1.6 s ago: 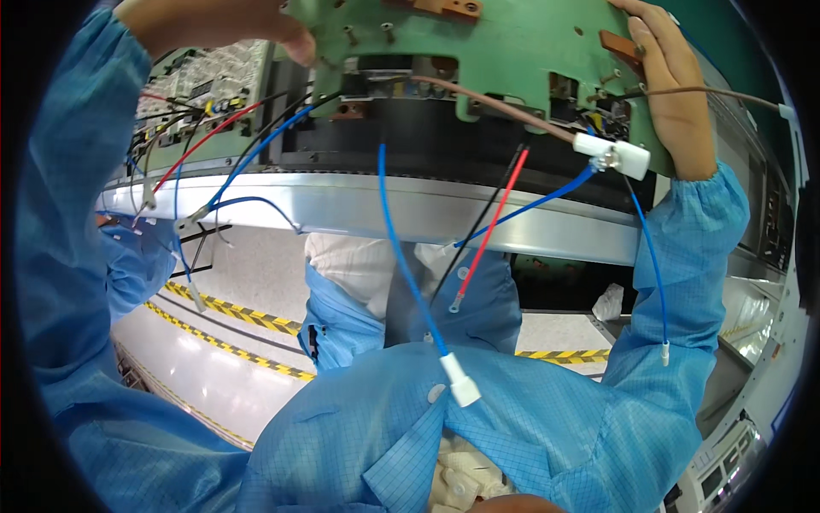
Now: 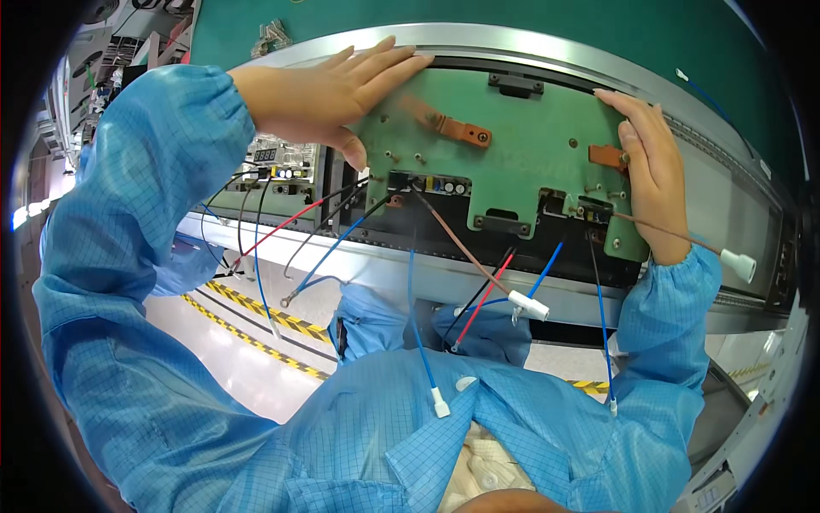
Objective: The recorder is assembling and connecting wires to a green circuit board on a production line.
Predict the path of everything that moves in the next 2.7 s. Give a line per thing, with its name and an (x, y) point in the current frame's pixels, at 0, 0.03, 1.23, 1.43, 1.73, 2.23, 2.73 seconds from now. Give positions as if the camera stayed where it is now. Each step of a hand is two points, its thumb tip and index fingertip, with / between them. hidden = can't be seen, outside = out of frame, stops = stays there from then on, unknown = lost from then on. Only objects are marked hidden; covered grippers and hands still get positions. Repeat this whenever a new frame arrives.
green circuit board fixture with wires: (493, 160) (495, 163) (490, 151) (500, 165) (516, 170) (536, 203) (509, 139)
right hand: (627, 126)/(606, 100) (630, 127)/(608, 101) (592, 114)/(571, 91) (599, 132)/(579, 106) (519, 110)/(495, 69) (489, 119)/(444, 85) (662, 121)/(643, 90)

